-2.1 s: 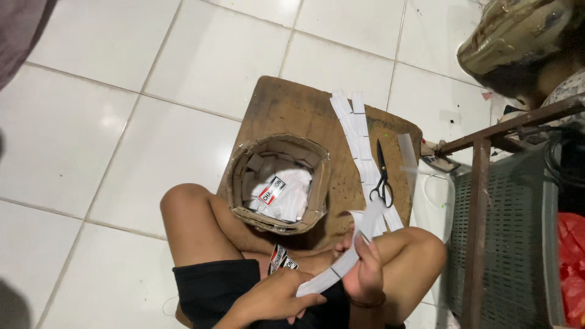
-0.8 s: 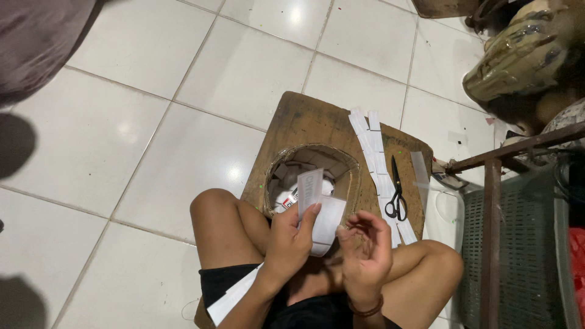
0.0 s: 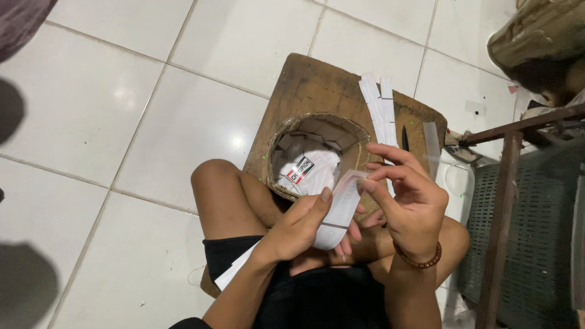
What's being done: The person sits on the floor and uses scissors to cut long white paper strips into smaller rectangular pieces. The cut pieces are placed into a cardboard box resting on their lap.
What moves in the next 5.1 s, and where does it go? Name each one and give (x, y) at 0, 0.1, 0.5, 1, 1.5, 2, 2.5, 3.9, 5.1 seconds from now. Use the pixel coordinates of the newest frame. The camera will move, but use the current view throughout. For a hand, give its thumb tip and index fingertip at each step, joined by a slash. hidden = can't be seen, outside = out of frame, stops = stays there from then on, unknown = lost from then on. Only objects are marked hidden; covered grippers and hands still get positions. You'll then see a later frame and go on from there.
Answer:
black scissors: (405, 140) (405, 140) (405, 140) (405, 140) (405, 140) (406, 167) (408, 159) (340, 220) (340, 217)
bundle of long white paper strips: (335, 224) (334, 223) (336, 220) (339, 220) (335, 212) (64, 281) (302, 183) (308, 190) (308, 189)
left hand: (331, 195)/(363, 219) (329, 192)/(360, 234) (356, 235)/(364, 243) (357, 238)/(364, 243) (341, 227)/(336, 254) (139, 271)/(122, 299) (312, 192)/(303, 208) (320, 202)/(314, 213) (321, 201)/(310, 211)
right hand: (365, 185)/(369, 186) (364, 182)/(368, 183) (369, 180)/(375, 181) (369, 181)/(380, 179) (376, 174)/(401, 163) (414, 184)/(411, 184) (399, 185)/(404, 186) (362, 264)/(351, 252) (351, 252)/(360, 256)

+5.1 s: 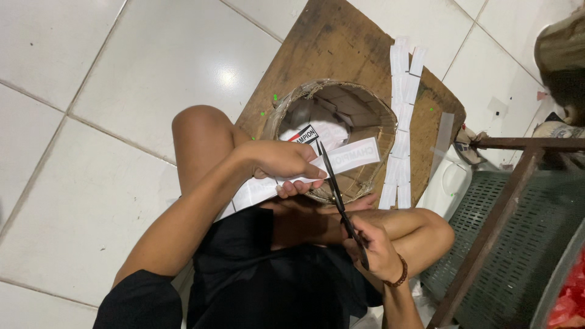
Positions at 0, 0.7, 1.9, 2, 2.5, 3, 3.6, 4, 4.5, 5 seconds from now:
black scissors: (341, 203) (341, 203) (395, 124) (419, 128) (425, 149) (343, 239) (336, 220) stops
bundle of long white paper strips: (315, 167) (262, 188) (274, 186) (272, 185) (290, 188) (315, 176) stops
left hand: (327, 184)/(313, 194) (327, 186)/(311, 194) (324, 202)/(312, 207) (324, 199)/(314, 208) (321, 193)/(304, 209) (319, 186)/(315, 199) (322, 191)/(319, 201) stops
right hand: (345, 243)/(352, 247) (347, 246)/(352, 246) (349, 170)/(363, 171) (365, 170)/(380, 173) (376, 187)/(386, 193) (347, 285)/(339, 280) (330, 261)/(329, 259) (330, 259)/(329, 258) (331, 258)/(331, 261) (325, 253)/(331, 260)

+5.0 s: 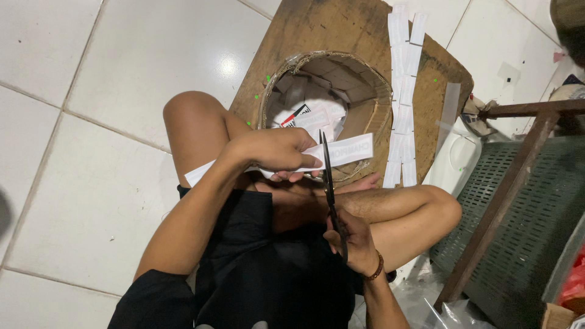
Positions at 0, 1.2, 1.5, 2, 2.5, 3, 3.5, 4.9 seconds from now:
black scissors: (331, 196) (370, 118) (442, 122) (334, 219) (326, 196) (327, 192) (329, 190) (359, 208)
bundle of long white paper strips: (309, 157) (270, 175) (298, 162) (305, 156) (308, 158) (308, 157) (280, 171) (307, 152)
left hand: (319, 171)/(311, 182) (314, 184)/(301, 191) (316, 174)/(297, 188) (314, 169)/(304, 180) (314, 171)/(309, 183) (316, 170)/(311, 183) (316, 172)/(301, 183) (313, 167)/(316, 178)
right hand: (325, 234)/(331, 240) (326, 166)/(344, 168) (385, 159)/(395, 169) (335, 258)/(327, 251) (325, 232)/(321, 232) (323, 228)/(329, 238) (320, 224)/(334, 236) (363, 254)/(340, 239)

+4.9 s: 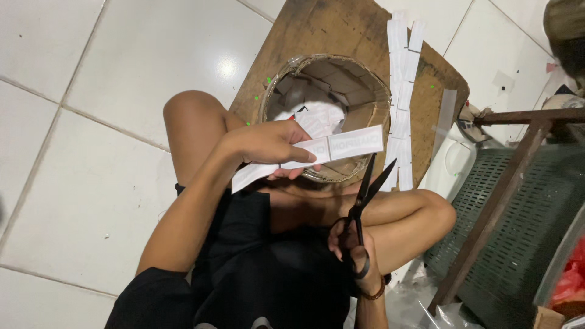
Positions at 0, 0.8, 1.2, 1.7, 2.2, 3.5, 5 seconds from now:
black scissors: (358, 208) (331, 195) (331, 195) (332, 193) (332, 192) (347, 136) (327, 203)
bundle of long white paper strips: (309, 152) (312, 157) (312, 157) (312, 156) (311, 156) (290, 171) (319, 152)
left hand: (314, 167)/(317, 178) (318, 171)/(309, 177) (317, 170)/(309, 178) (317, 169)/(308, 177) (319, 169)/(309, 177) (315, 182)/(309, 191) (315, 167)/(317, 179)
right hand: (362, 254)/(339, 239) (333, 240)/(324, 235) (334, 241)/(324, 233) (329, 233)/(329, 240) (325, 231)/(332, 241) (327, 171)/(328, 179) (326, 243)/(323, 239)

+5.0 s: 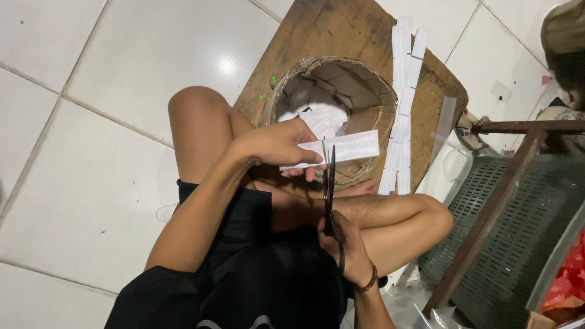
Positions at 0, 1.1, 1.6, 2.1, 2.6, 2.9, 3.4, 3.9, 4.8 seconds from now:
black scissors: (329, 203) (328, 194) (328, 192) (332, 189) (422, 174) (466, 164) (454, 154) (451, 152) (419, 149)
bundle of long white paper strips: (324, 152) (322, 152) (323, 151) (305, 155) hidden hidden hidden hidden hidden
bundle of long white paper strips: (402, 111) (402, 111) (402, 111) (402, 111) (402, 111) (402, 111) (402, 118) (403, 132) (393, 149)
left hand: (320, 167)/(322, 179) (321, 171)/(317, 179) (322, 171)/(316, 179) (329, 161)/(319, 172) (360, 126)/(339, 96) (407, 189)/(404, 185) (406, 143)/(387, 142) (415, 135)/(405, 136) (402, 165)/(391, 159)
right hand: (327, 243)/(324, 239) (326, 228)/(332, 238) (323, 225)/(332, 236) (323, 220)/(333, 234) (401, 197)/(397, 212) (444, 173)/(435, 187) (433, 162)/(424, 175) (431, 161)/(422, 173) (405, 170)/(406, 171)

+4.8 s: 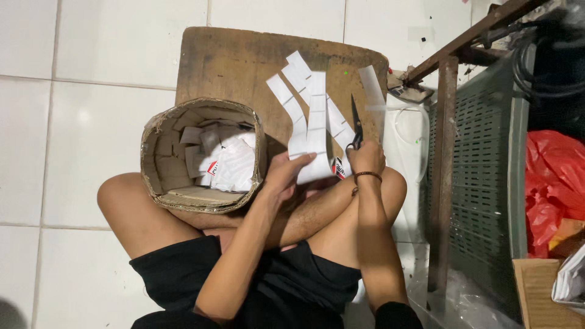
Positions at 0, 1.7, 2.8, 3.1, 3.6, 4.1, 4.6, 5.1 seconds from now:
black scissors: (356, 131) (211, 180) stops
bundle of long white paper strips: (311, 146) (189, 234) (155, 223) (150, 229) (166, 225) (165, 234) (171, 235) (179, 233)
left hand: (319, 159)/(315, 156) (132, 294)/(139, 269) (146, 207)/(179, 194) (175, 223)/(188, 234) (155, 213)/(187, 240) (157, 209)/(201, 210) (141, 219)/(179, 262) (172, 238)/(176, 272)
right hand: (353, 157)/(357, 156) (192, 202)/(186, 207) (147, 267)/(142, 182) (145, 206)/(131, 183) (178, 188)/(176, 177) (161, 219)/(161, 217) (186, 209)/(192, 204) (202, 207)/(205, 199)

